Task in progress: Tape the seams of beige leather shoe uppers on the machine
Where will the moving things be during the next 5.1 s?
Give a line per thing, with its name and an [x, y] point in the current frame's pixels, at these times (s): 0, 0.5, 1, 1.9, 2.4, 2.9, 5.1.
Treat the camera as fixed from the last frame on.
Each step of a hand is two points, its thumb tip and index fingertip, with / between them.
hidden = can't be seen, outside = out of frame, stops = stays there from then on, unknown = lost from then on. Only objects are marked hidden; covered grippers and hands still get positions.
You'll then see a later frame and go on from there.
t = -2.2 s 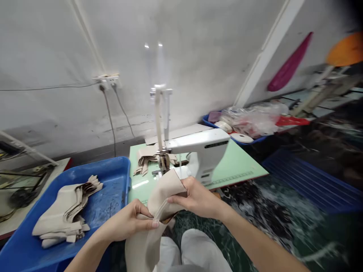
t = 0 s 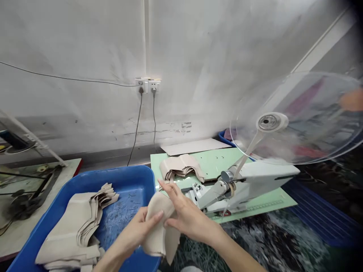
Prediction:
bunch of beige leather shoe uppers: [160, 225] [128, 193] [138, 161] [180, 167] [177, 179] [174, 183] hidden
stack of beige leather shoe uppers: [181, 166] [181, 166] [181, 166] [176, 176] [176, 188] [175, 193] [173, 175]
right hand: [170, 222]/[161, 180] [165, 205]/[161, 198] [166, 170]/[163, 162] [197, 161]/[203, 166] [194, 160]/[198, 171] [182, 166]/[186, 160] [182, 167]/[178, 166]

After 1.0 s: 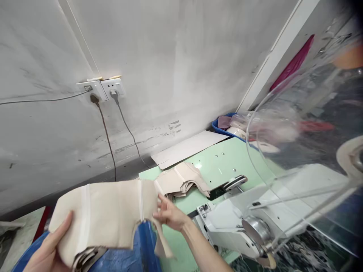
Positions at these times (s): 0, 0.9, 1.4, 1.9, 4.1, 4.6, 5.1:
bunch of beige leather shoe uppers: [108, 215] [177, 181] [176, 198] [173, 208] hidden outside outside
stack of beige leather shoe uppers: [180, 181] [174, 195] [176, 213] [176, 226] [165, 225] stops
single beige leather shoe upper: hidden hidden hidden hidden [173, 192] outside outside
left hand: [76, 213]/[78, 204] [163, 177]/[159, 175] [168, 203]/[167, 196] [157, 200]/[160, 203] unknown
right hand: [155, 214]/[151, 193] [195, 168]/[204, 171] [191, 167]/[199, 177] [179, 181]/[183, 170] [178, 190]/[173, 187] outside outside

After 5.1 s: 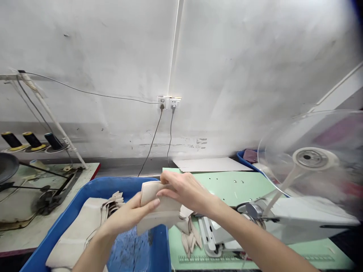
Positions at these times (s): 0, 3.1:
bunch of beige leather shoe uppers: [154, 208] [151, 218]
right hand: [160, 191]/[165, 185] [171, 197]/[170, 197]

